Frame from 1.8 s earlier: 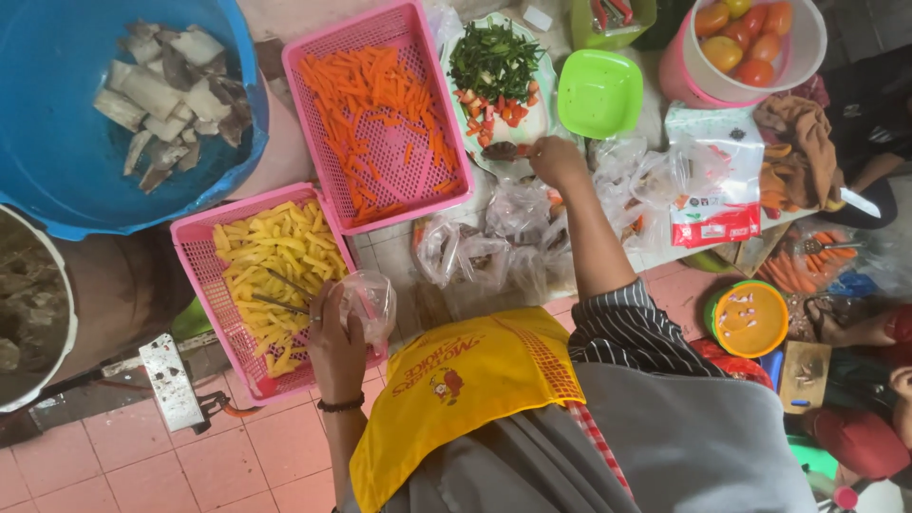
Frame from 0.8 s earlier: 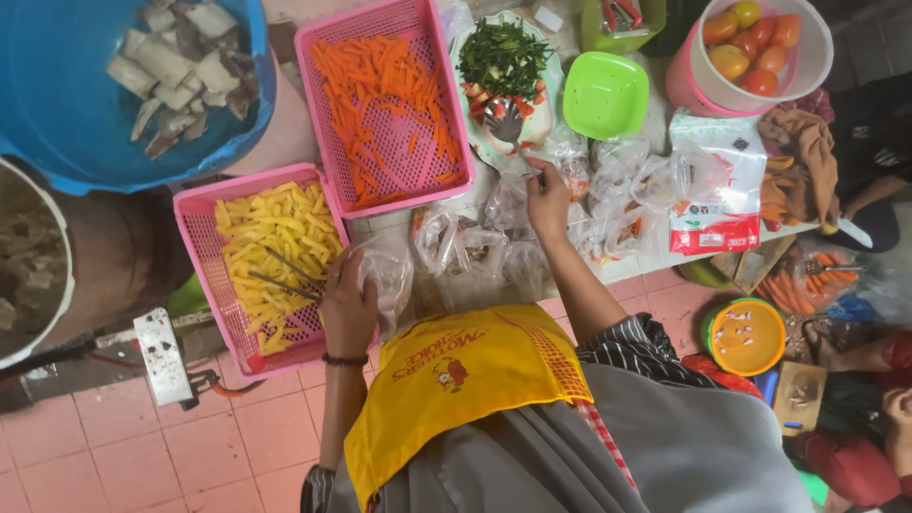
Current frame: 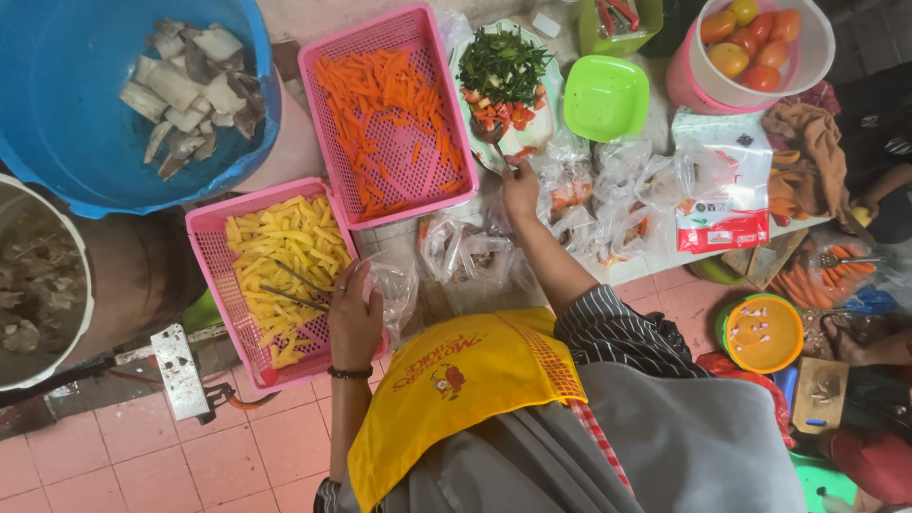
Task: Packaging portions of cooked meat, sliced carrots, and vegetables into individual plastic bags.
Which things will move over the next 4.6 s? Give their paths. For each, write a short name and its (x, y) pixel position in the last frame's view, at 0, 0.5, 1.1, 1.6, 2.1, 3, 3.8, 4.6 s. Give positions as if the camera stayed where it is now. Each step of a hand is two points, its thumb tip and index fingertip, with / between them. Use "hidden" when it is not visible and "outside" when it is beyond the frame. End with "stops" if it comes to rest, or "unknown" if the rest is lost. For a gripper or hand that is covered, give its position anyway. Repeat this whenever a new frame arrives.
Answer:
metal spoon: (496, 144) (511, 160) (532, 162) (421, 187) (394, 116) (438, 150) (383, 234) (340, 339)
clear plastic bag: (390, 292) (402, 283) (406, 282) (392, 261) (396, 254) (413, 246) (340, 313) (239, 442)
spoonful of chopped tomato: hidden (500, 129) (515, 137) (378, 250) (380, 255) (402, 255) hidden hidden
spoonful of carrot sticks: hidden hidden hidden hidden hidden (416, 138) (350, 299) (238, 439)
left hand: (375, 291)/(368, 264) (386, 285)/(379, 256) (387, 284)/(380, 255) (373, 271)/(359, 237) (379, 272)/(367, 243) (400, 257)/(381, 233) (334, 353)/(296, 313) (235, 465)/(205, 441)
right hand: (507, 171)/(509, 160) (531, 197)/(530, 183) (550, 200)/(550, 184) (476, 222)/(456, 207) (402, 121)/(407, 125) (479, 168)/(474, 161) (440, 232)/(427, 221) (367, 335)/(365, 329)

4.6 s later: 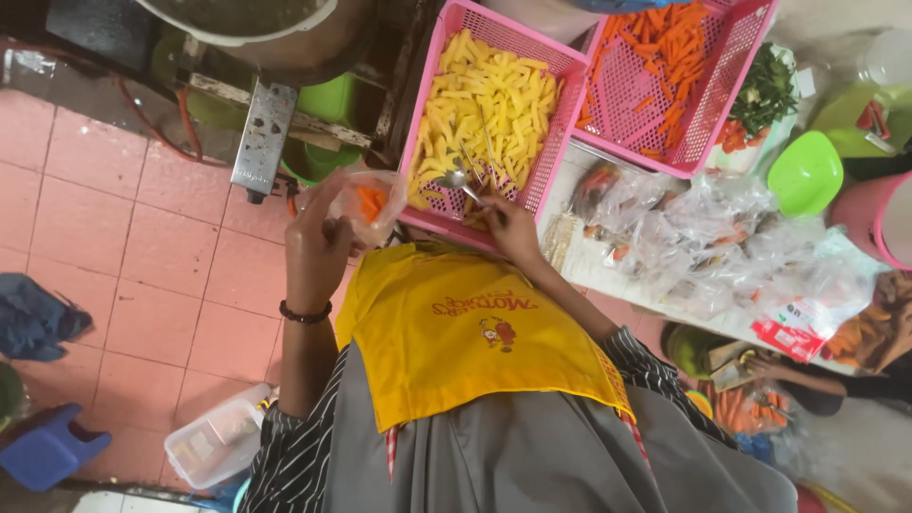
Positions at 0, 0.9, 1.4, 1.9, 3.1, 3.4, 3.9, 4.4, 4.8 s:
metal spoon: (466, 190) (406, 219) (455, 227) (467, 236) (498, 222) stops
metal tongs: (480, 164) (480, 164) (480, 164) (480, 164) outside outside (235, 149) (186, 169) (268, 11)
clear plastic bag: (369, 205) (353, 214) (310, 212) (220, 230) (146, 215) (183, 175) (173, 166) (216, 203) (193, 221)
spoonful of carrot sticks: (370, 202) (349, 199) (292, 198) (206, 222) (120, 210) (159, 171) (174, 182) (190, 193) (172, 210)
spoonful of potato strips: (443, 172) (344, 218) (304, 213) (221, 228) (144, 219) (185, 186) (175, 186) hidden hidden
piece of cooked meat: hidden hidden hidden hidden hidden outside (187, 143) (205, 216) (192, 218)
left hand: (343, 224)/(343, 177) (330, 229)/(331, 175) (290, 239)/(282, 181) (214, 264)/(169, 211) (146, 252)/(81, 193) (176, 209)/(121, 145) (163, 198)/(106, 130) (187, 234)/(181, 171) (179, 257)/(161, 194)
right hand: (485, 206)/(483, 199) (443, 279)/(433, 256) (477, 223)/(482, 212) (493, 213)/(509, 187) outside (333, 8)/outside (317, 161)/(300, 140) (305, 136)/(257, 125) (337, 16)/outside

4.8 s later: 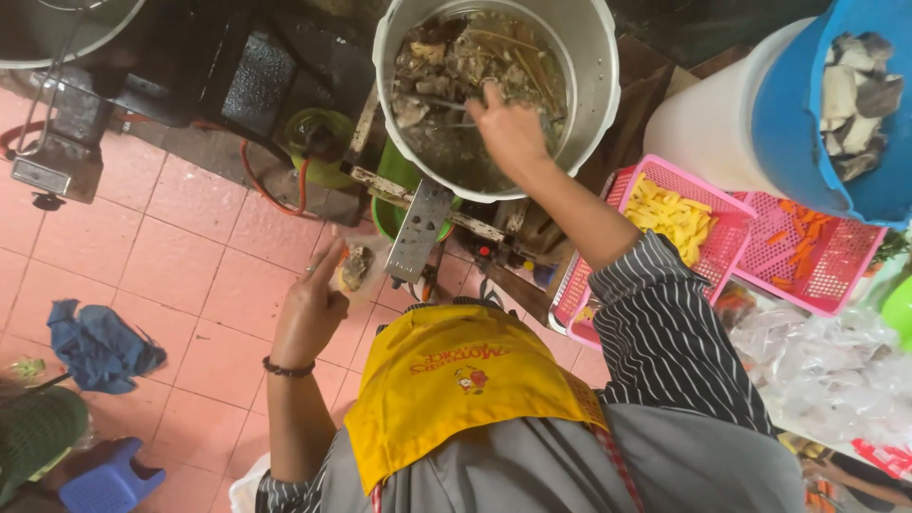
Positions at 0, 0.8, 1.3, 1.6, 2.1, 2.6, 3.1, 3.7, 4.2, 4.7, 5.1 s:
metal tongs: (456, 113) (494, 128) (532, 92) (463, 125) (493, 137) (470, 103) (474, 80) (491, 130) (498, 59) (560, 115) (544, 147)
clear plastic bag: (356, 268) (346, 271) (342, 273) (347, 270) (341, 279) stops
spoonful of carrot sticks: (343, 256) (333, 261) (328, 264) (332, 262) (324, 271) (334, 266) stops
piece of cooked meat: (356, 265) (349, 267) (346, 269) (350, 266) (340, 276) (349, 272) stops
left hand: (336, 296)/(341, 243) (326, 305)/(323, 248) (322, 307)/(319, 251) (326, 305)/(324, 251) (326, 311)/(319, 257) (328, 311)/(321, 256) (326, 310)/(319, 257) (325, 314)/(318, 258) (329, 311)/(322, 257) stops
right hand: (499, 119)/(480, 104) (528, 141)/(514, 119) (560, 128)/(561, 116) (499, 142)/(497, 122) (526, 153)/(527, 134) (524, 114)/(506, 109) (511, 112)/(513, 87) (526, 133)/(524, 131) (527, 86)/(529, 61) (574, 115)/(574, 117) (568, 145)/(552, 134)

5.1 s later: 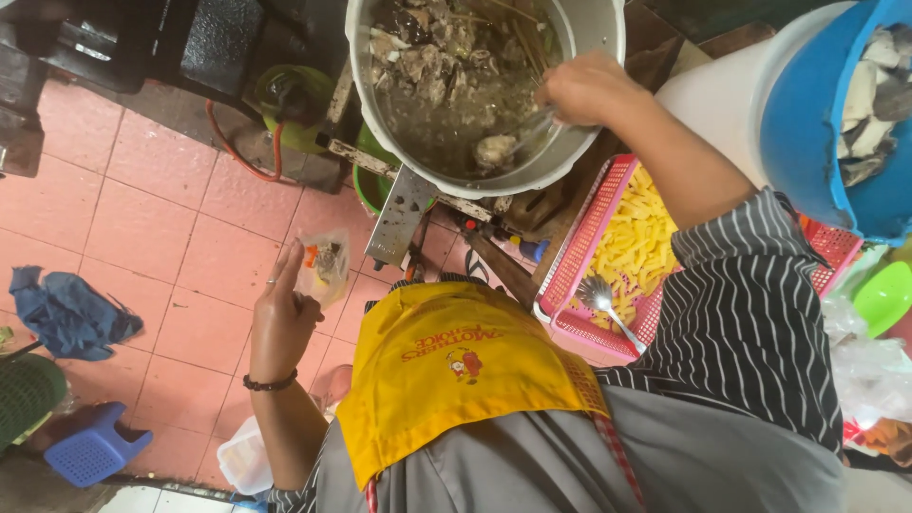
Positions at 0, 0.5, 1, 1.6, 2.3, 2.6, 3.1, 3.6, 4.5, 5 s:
metal tongs: (537, 125) (535, 115) (497, 89) (458, 108) (540, 96) (530, 90) (513, 81) (495, 131) (513, 96) (523, 80)
clear plastic bag: (325, 265) (329, 263) (334, 267) (343, 258) (337, 260) (339, 260) (329, 269) (331, 226) (357, 219) (373, 224)
piece of cooked meat: (328, 259) (333, 257) (333, 264) (345, 254) (338, 257) (340, 255) (328, 266) (335, 219) hidden hidden
piece of cooked meat: hidden hidden hidden hidden hidden hidden (451, 63) (418, 118) (355, 219) (366, 222)
left hand: (307, 302)/(300, 245) (309, 301)/(303, 243) (314, 302)/(311, 245) (320, 298)/(319, 238) (316, 300)/(314, 241) (316, 302)/(313, 243) (311, 306)/(307, 248) (324, 268)/(309, 209) (347, 252)/(338, 191) (347, 264)/(345, 201)
right hand: (562, 120)/(544, 107) (557, 98)/(554, 92) (518, 100)/(504, 92) (485, 111)/(472, 89) (571, 90)/(569, 85) (503, 103)/(492, 93) (554, 92)/(555, 69) (538, 135)/(524, 112) (558, 115)/(553, 97) (572, 95)/(568, 77)

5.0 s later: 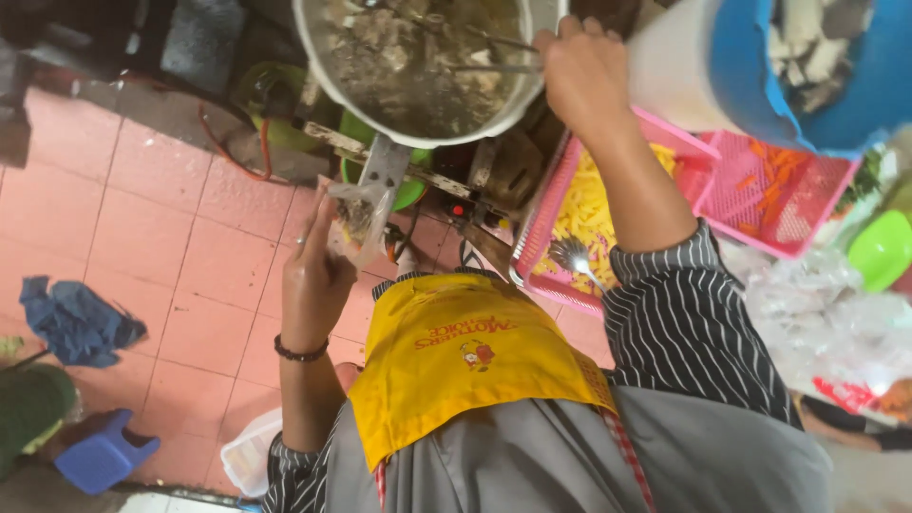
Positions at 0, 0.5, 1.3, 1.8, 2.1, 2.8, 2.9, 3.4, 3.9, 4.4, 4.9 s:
metal tongs: (502, 56) (610, 164) (657, 76) stops
clear plastic bag: (359, 221) (475, 228) (667, 359) (641, 242) (693, 140) stops
piece of cooked meat: (353, 218) (465, 223) hidden hidden hidden hidden hidden hidden hidden hidden hidden
left hand: (340, 262)/(330, 199) (433, 257)/(457, 198) (564, 369)/(591, 350) (474, 362)/(479, 346) (483, 370)/(486, 361) (510, 349)/(508, 344) (520, 332)/(519, 326) (621, 231)/(623, 209) (623, 208)/(627, 203) (613, 229)/(620, 224) (689, 269)/(701, 251)
right hand: (553, 67)/(547, 48) (651, 198)/(657, 171) (666, 349)/(669, 340) (659, 235)/(668, 218) (589, 303)/(592, 277) (616, 325)/(616, 311) (642, 313)/(643, 301) (741, 315)/(744, 302) (757, 337)/(757, 334) (759, 323)/(769, 325) (818, 297)/(811, 297)

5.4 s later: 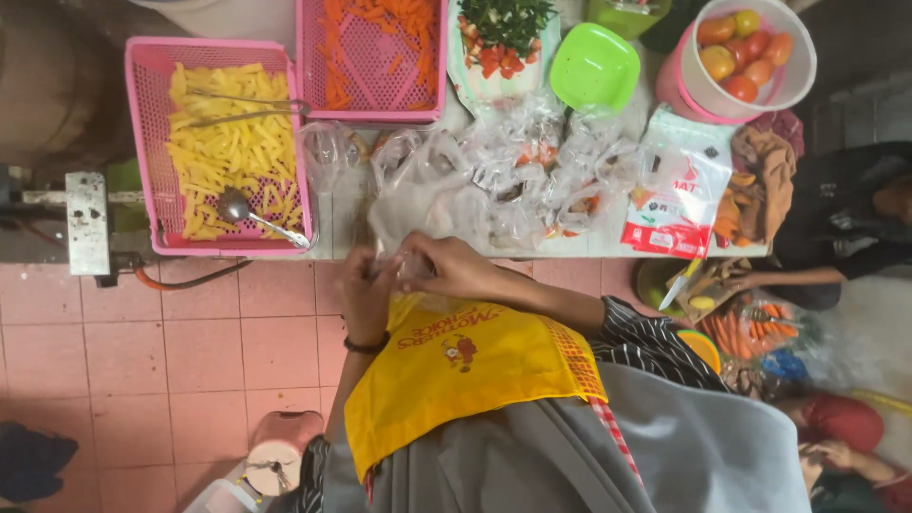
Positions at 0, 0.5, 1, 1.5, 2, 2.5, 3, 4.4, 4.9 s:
metal spoon: (261, 221) (261, 221) (261, 221) (261, 221) (261, 221) (326, 200) (338, 187) (314, 190) (236, 242)
clear plastic bag: (418, 211) (345, 259) (334, 304) (310, 319) (331, 324) (294, 318) (284, 317) (288, 270) (269, 248)
spoonful of potato strips: hidden hidden hidden hidden hidden hidden (335, 175) (330, 173) (269, 224)
left hand: (397, 259)/(379, 265) (319, 298)/(323, 304) (282, 318)/(307, 306) (288, 326)/(283, 329) (311, 333)/(312, 329) (278, 330)/(265, 323) (270, 336)/(256, 322) (277, 299)/(268, 270) (270, 274)/(232, 250)
right hand: (410, 274)/(415, 245) (383, 281)/(376, 264) (374, 276)/(350, 292) (322, 323)/(307, 287) (341, 322)/(341, 316) (393, 200)/(384, 186) (391, 176)/(391, 167) (385, 183)/(385, 181) (329, 212)/(326, 208)

